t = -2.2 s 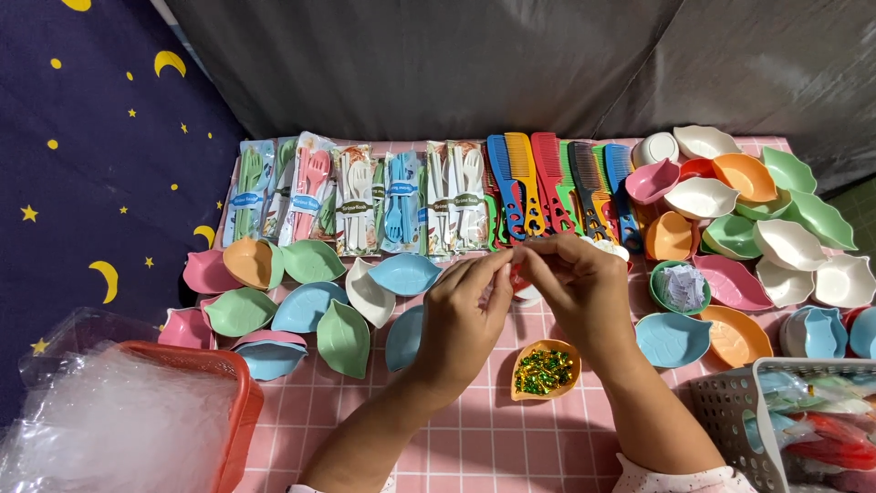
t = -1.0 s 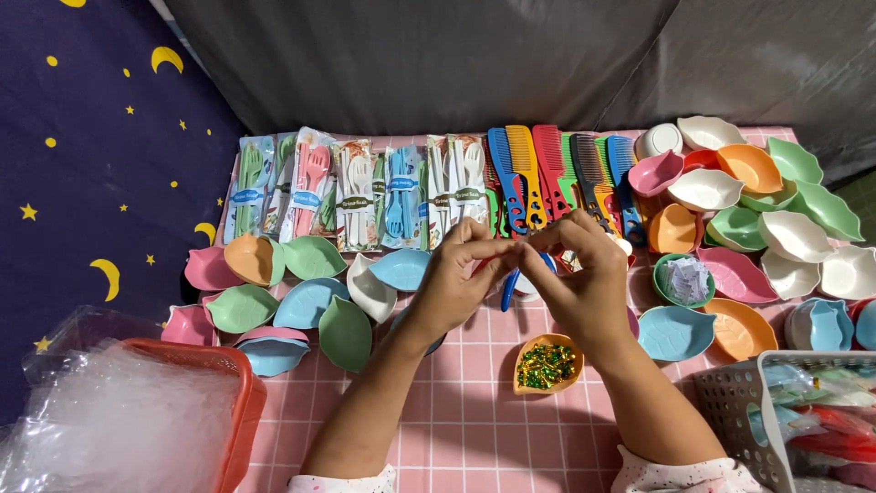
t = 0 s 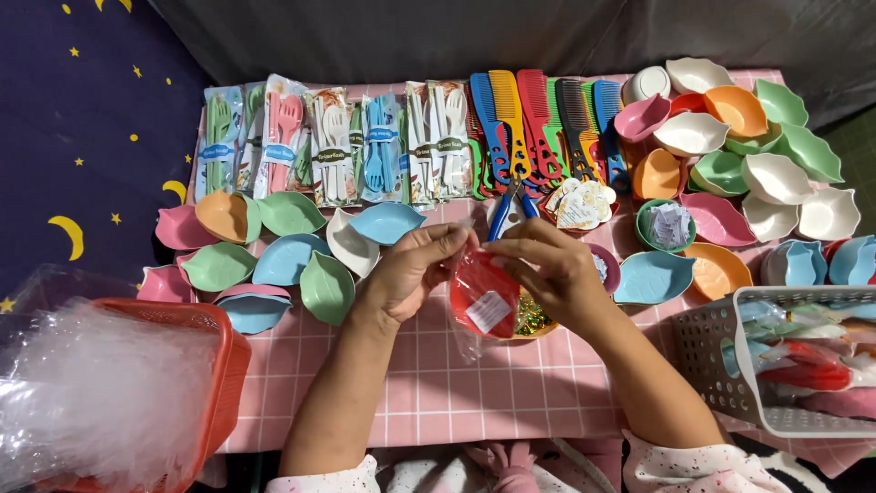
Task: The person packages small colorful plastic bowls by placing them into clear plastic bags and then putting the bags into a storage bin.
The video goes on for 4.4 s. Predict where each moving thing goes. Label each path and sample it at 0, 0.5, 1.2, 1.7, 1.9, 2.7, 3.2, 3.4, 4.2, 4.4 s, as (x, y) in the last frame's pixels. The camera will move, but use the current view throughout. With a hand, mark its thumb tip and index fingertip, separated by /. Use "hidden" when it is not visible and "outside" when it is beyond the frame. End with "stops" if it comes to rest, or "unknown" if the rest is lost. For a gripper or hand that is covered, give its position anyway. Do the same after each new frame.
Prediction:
red leaf-shaped bowl in clear bag: (483, 293) (456, 306) (456, 307) (463, 311) (465, 310) (469, 283) (469, 276) (472, 279) (461, 276) (462, 279)
gold twist tie: hidden hidden (533, 293) (516, 284) (496, 276) (460, 242) (457, 234) (455, 234) (442, 239) (445, 239)
left hand: (464, 231)/(475, 237) (449, 244)/(457, 253) (453, 249)/(462, 259) (463, 256)/(468, 268) (464, 258)/(465, 274) (455, 244)/(460, 253) (453, 244)/(460, 239) (451, 242)/(456, 237) (438, 242)/(424, 230) (443, 244)/(429, 232)
right hand: (496, 258)/(484, 247) (537, 311)/(535, 305) (537, 304)/(532, 294) (531, 297)/(518, 285) (510, 278)/(496, 273) (460, 261)/(453, 228) (462, 246)/(455, 204) (465, 244)/(461, 198) (452, 250)/(455, 192) (452, 254)/(449, 202)

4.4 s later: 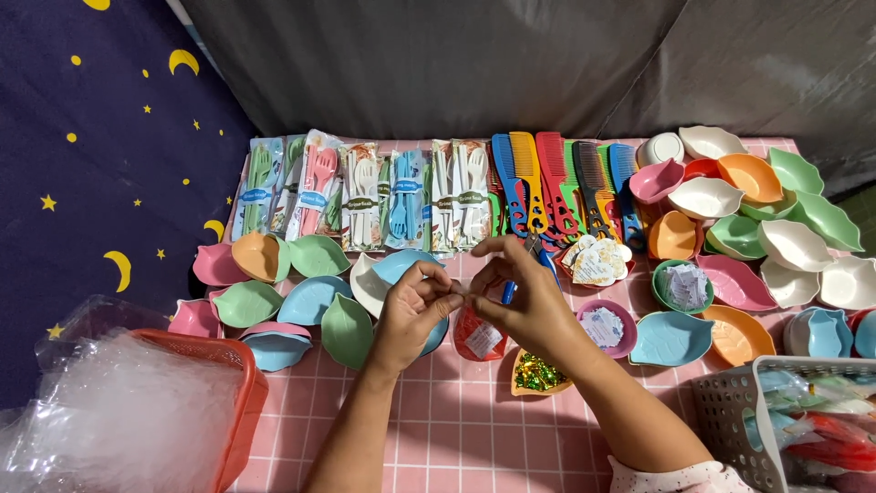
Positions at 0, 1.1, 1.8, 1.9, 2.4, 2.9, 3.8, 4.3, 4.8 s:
red leaf-shaped bowl in clear bag: (479, 331) (440, 304) (440, 295) (440, 295) (451, 315) (441, 311) (468, 327) (449, 293) (457, 303)
left hand: (462, 296)/(449, 283) (454, 291)/(450, 277) (457, 291)/(457, 275) (455, 293)/(454, 279) (460, 296)/(461, 285) (460, 305)/(457, 299) (461, 301)/(466, 299) (428, 276)/(433, 270) (432, 278)/(433, 272)
right hand: (471, 308)/(469, 258) (465, 287)/(464, 280) (466, 289)/(454, 286) (466, 289)/(452, 286) (464, 290)/(458, 287) (463, 294)/(455, 291) (469, 291)/(465, 286) (437, 313)/(446, 266) (433, 303)/(438, 278)

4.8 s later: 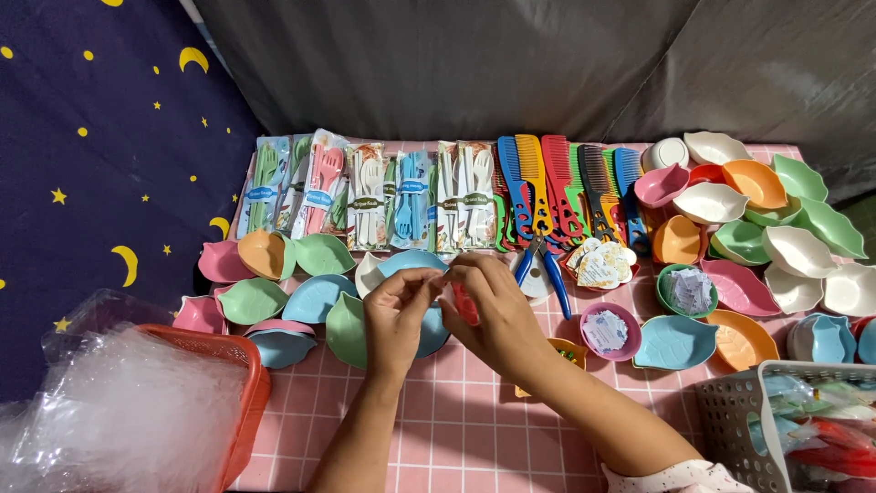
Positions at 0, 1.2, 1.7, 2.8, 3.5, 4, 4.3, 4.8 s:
red leaf-shaped bowl in clear bag: (464, 303) (456, 318) (461, 328) (453, 333) (468, 337) (468, 309) stops
left hand: (439, 277)/(440, 272) (435, 280)/(448, 276) (439, 287)/(451, 282) (443, 286)/(416, 282) (451, 287)/(439, 283) (456, 295)/(456, 286) stops
right hand: (440, 302)/(445, 278) (462, 291)/(454, 288) (456, 290)/(449, 290) (450, 297)/(445, 298) (462, 292)/(456, 283) (466, 280)/(460, 278) stops

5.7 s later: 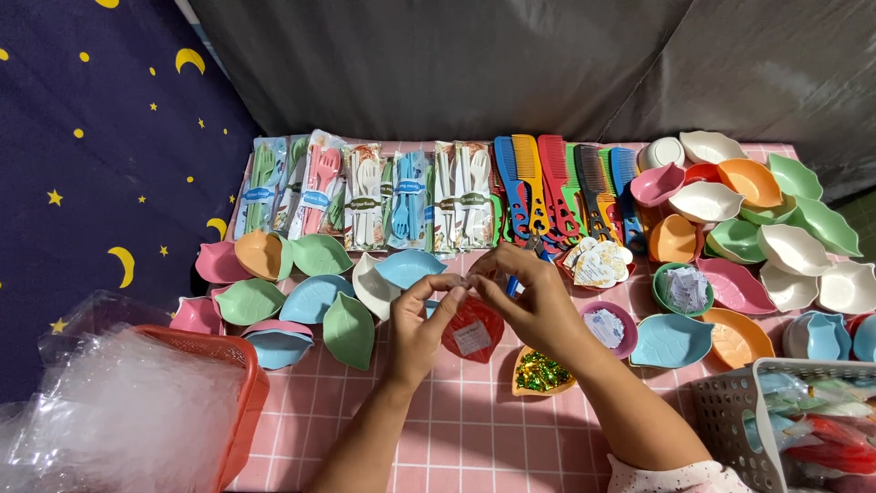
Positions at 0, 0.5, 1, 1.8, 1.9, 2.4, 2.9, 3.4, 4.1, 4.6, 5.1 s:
red leaf-shaped bowl in clear bag: (472, 329) (431, 292) (425, 290) (454, 256) (458, 261) (501, 288) (546, 348) (787, 460) (826, 478) (804, 463) (800, 470)
gold twist tie: (467, 283) hidden hidden (428, 205) (441, 210) (527, 246) (603, 341) outside hidden hidden hidden
left hand: (461, 288)/(467, 288) (390, 266)/(395, 271) (385, 262)/(390, 266) (460, 299)/(441, 243) (467, 304)/(447, 242) (498, 334)/(487, 273) (513, 355)/(531, 317) (707, 420)/(742, 401) (742, 382)/(807, 378) (561, 337)/(590, 332) (480, 339)/(506, 329)
right hand: (474, 280)/(469, 277) (448, 337)/(452, 265) (446, 329)/(450, 255) (468, 320)/(475, 233) (486, 304)/(493, 221) (501, 291)/(497, 265) (580, 360)/(572, 333) outside/(847, 454) outside/(833, 474) (795, 478)/(795, 468) (793, 486)/(801, 479)

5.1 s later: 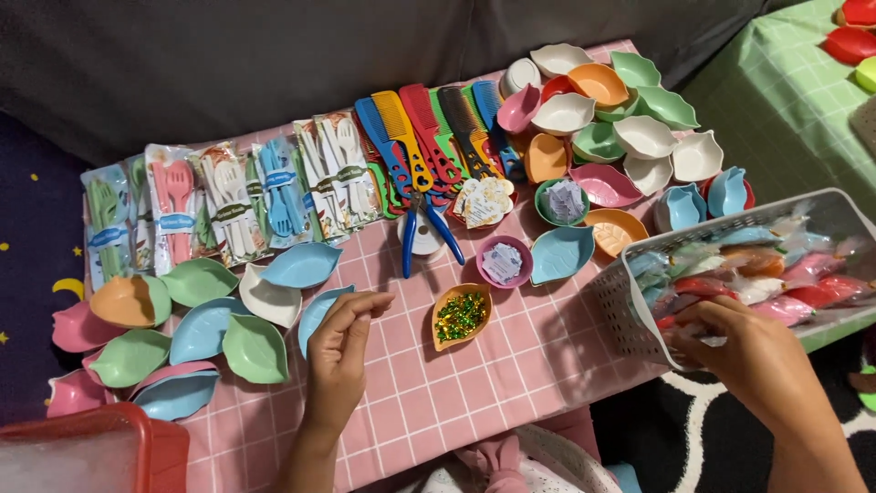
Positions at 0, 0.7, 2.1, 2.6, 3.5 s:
empty clear plastic bag: hidden hidden (304, 489) (386, 414) (394, 409)
left hand: (366, 315)/(390, 295) outside (254, 489)/outside (372, 339)/(380, 344) (382, 342)/(387, 335)
right hand: (673, 342)/(679, 333) (680, 322)/(696, 331) (672, 317)/(691, 322) (684, 304)/(703, 311) (642, 164)/(647, 143)

